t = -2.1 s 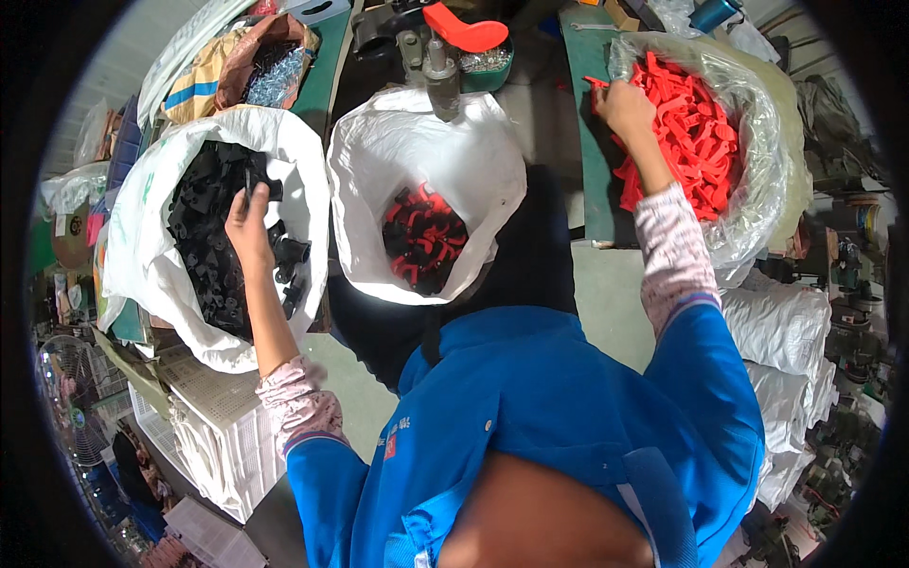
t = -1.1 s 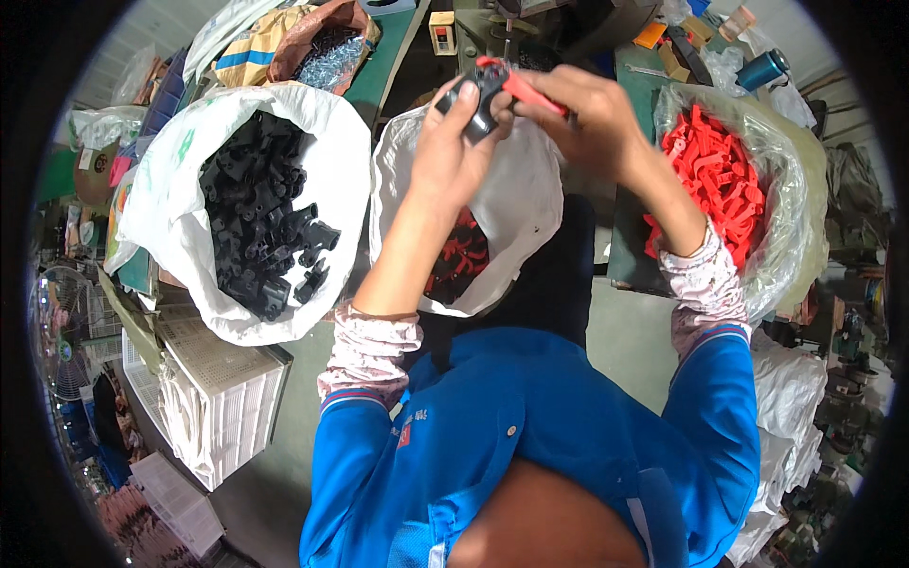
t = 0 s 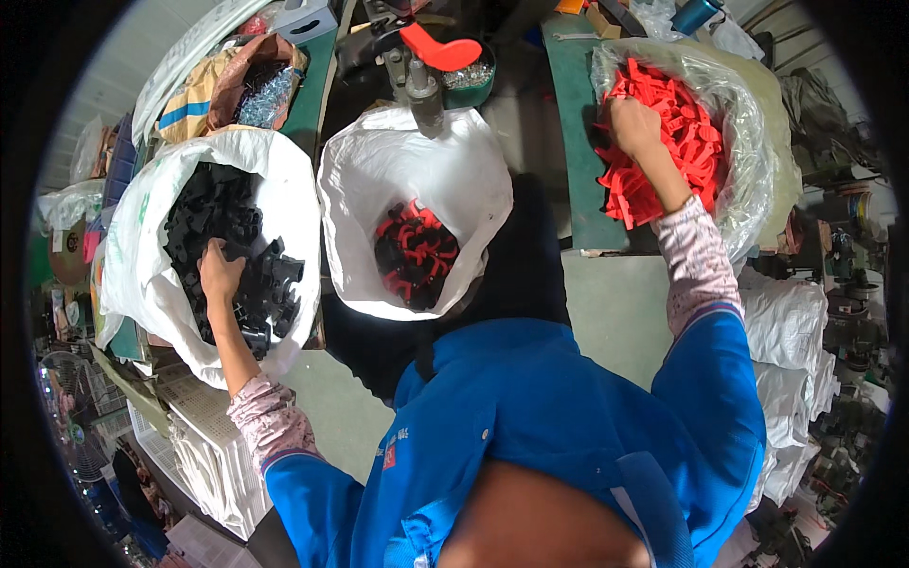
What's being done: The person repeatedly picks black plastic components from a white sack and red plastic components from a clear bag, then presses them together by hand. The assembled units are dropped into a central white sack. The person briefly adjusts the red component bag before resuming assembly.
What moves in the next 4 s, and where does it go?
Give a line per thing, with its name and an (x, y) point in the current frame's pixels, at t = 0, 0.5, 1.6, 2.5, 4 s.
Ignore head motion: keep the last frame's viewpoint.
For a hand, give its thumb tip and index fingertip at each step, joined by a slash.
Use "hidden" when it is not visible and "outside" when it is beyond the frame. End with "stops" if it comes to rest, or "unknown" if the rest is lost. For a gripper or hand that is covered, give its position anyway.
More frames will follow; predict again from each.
black plastic component: hidden (279, 194) (419, 71) (378, 64) hidden
red plastic lever: hidden (580, 97) (470, 54) (437, 48) hidden
left hand: (238, 260)/(219, 241) (279, 207)/(269, 196) (392, 52)/(412, 62) (212, 206)/(213, 204) (327, 106)/(341, 107)
right hand: (616, 116)/(616, 117) (583, 110)/(586, 109) (446, 63)/(446, 63) (649, 112)/(649, 105) (442, 73)/(451, 76)

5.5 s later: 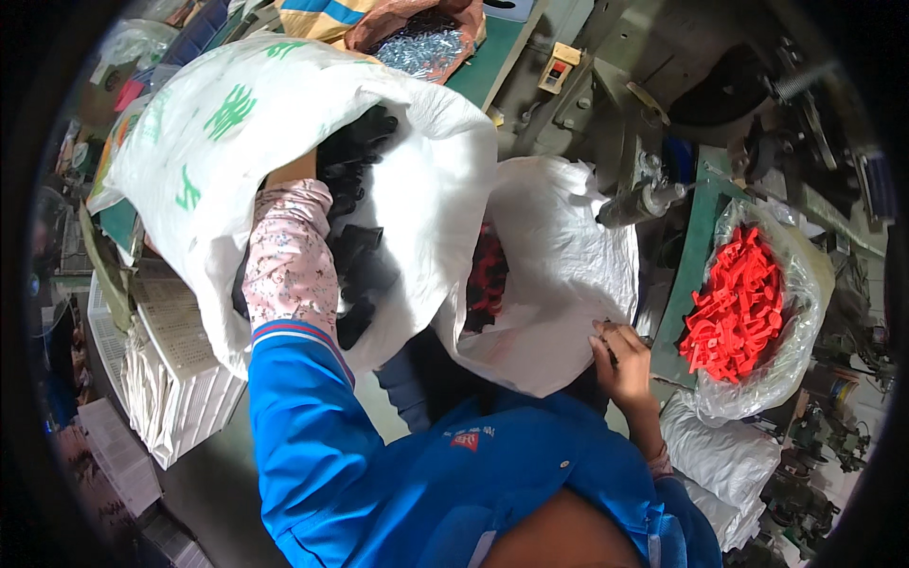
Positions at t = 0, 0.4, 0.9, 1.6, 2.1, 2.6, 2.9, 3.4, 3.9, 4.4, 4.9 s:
black plastic component: hidden hidden (343, 163) (638, 251) (660, 220) (669, 196) (669, 196) (669, 196) hidden hidden hidden
red plastic lever: hidden hidden hidden (659, 230) (661, 180) (669, 178) (641, 172) (641, 172) hidden hidden hidden
black plastic component: hidden hidden hidden hidden hidden hidden hidden hidden (356, 179) (568, 188) (568, 186)
red plastic lever: hidden hidden hidden hidden hidden hidden hidden hidden (739, 238) (622, 188) (610, 192)
left hand: (365, 96)/(359, 58) (384, 168)/(365, 132) (355, 158)/(336, 144) (624, 237)/(619, 220) (634, 177)/(643, 170) (568, 164)/(561, 155) (368, 177)/(360, 150) (341, 183)/(352, 139) (391, 202)/(381, 183) (593, 217)/(607, 215) (622, 220)/(625, 212)
right hand: (596, 340)/(599, 327) (602, 343)/(605, 328) (741, 276)/(742, 277) (691, 263)/(679, 247) (690, 233)/(687, 208) (711, 210)/(683, 189) (684, 274)/(679, 264) (725, 253)/(735, 254) (741, 261)/(742, 274) (681, 248)/(657, 231) (658, 244)/(646, 232)

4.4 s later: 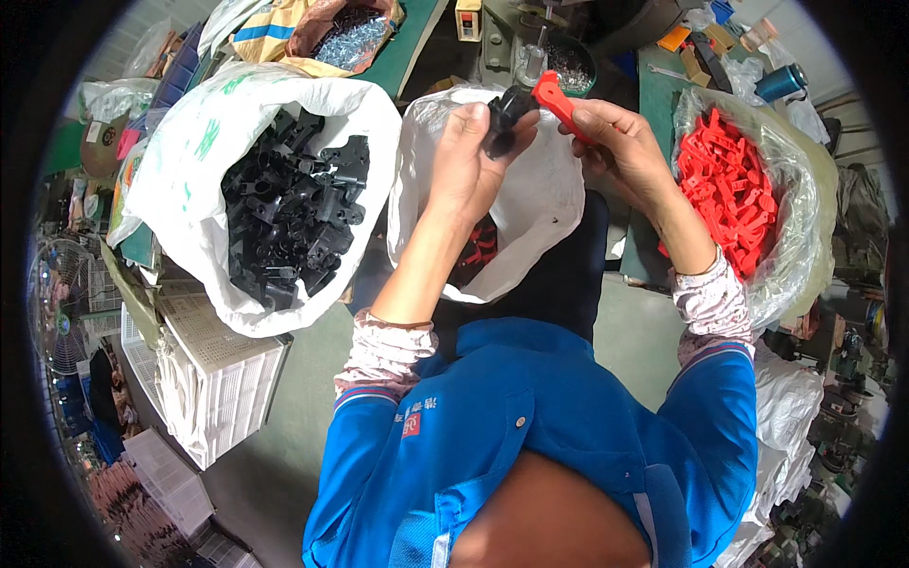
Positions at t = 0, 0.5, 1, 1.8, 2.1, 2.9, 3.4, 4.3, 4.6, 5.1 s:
black plastic component: (506, 118) (508, 117) (505, 53) (465, 35) (465, 35) hidden hidden hidden hidden hidden
red plastic lever: (558, 105) (549, 112) (563, 53) (546, 49) (546, 49) hidden hidden hidden hidden hidden
black plastic component: hidden hidden hidden hidden (298, 135) (505, 111) (517, 65) (471, 137) hidden hidden
red plastic lever: hidden hidden hidden hidden (735, 138) (556, 104) (565, 57) (508, 121) hidden hidden
black plastic component: hidden hidden hidden hidden hidden hidden hidden (330, 162) (474, 135) (505, 111)
red plastic lever: hidden hidden hidden hidden hidden hidden hidden hidden (669, 123) (558, 108)
left hand: (475, 109)/(498, 107) (512, 107)/(521, 104) (518, 27)/(526, 40) (352, 146)/(345, 124) (301, 136)/(294, 132) (508, 100)/(521, 96) (499, 53)/(511, 65) (327, 161)/(326, 155) (468, 126)/(473, 115) (506, 100)/(516, 91)
right hand: (580, 115)/(559, 111) (560, 120)/(548, 115) (558, 57)/(557, 48) (720, 144)/(719, 141) (727, 137)/(731, 128) (558, 114)/(546, 99) (565, 64)/(558, 67) (690, 153)/(692, 141) (680, 126)/(675, 128) (558, 119)/(545, 103)

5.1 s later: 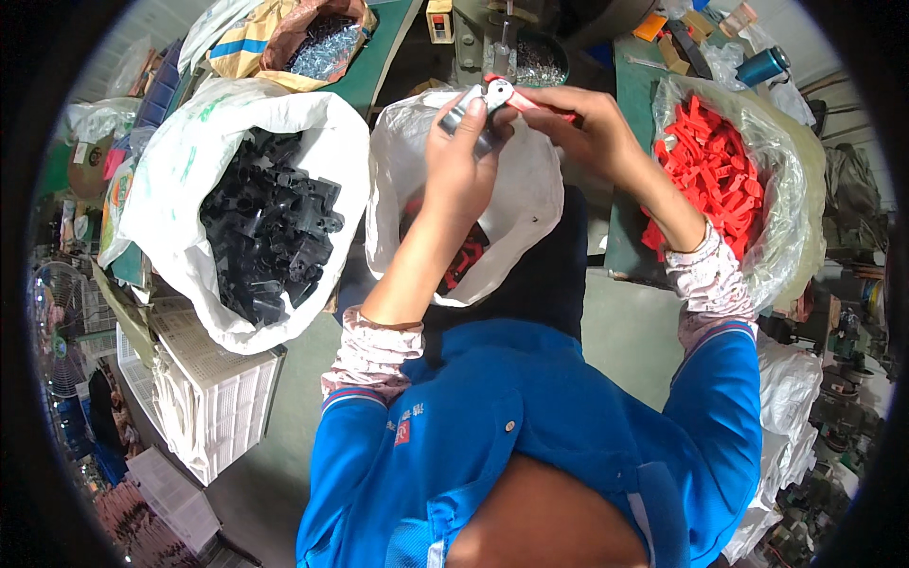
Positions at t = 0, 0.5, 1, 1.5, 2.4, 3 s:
black plastic component: (477, 111) (479, 60) (488, 51) (488, 51) hidden hidden
red plastic lever: (528, 104) (527, 53) (561, 67) (561, 67) hidden hidden
black plastic component: hidden hidden hidden (258, 143) (478, 121) (477, 33)
red plastic lever: hidden hidden hidden hidden (523, 109) (538, 35)
left hand: (473, 100)/(485, 90) (458, 49)/(478, 59) (293, 130)/(268, 130) (277, 137)/(253, 129) (482, 109)/(492, 99) (493, 20)/(503, 36)
right hand: (527, 115)/(513, 100) (529, 59)/(529, 62) (604, 165)/(593, 157) (692, 146)/(695, 139) (529, 120)/(515, 108) (537, 46)/(540, 51)

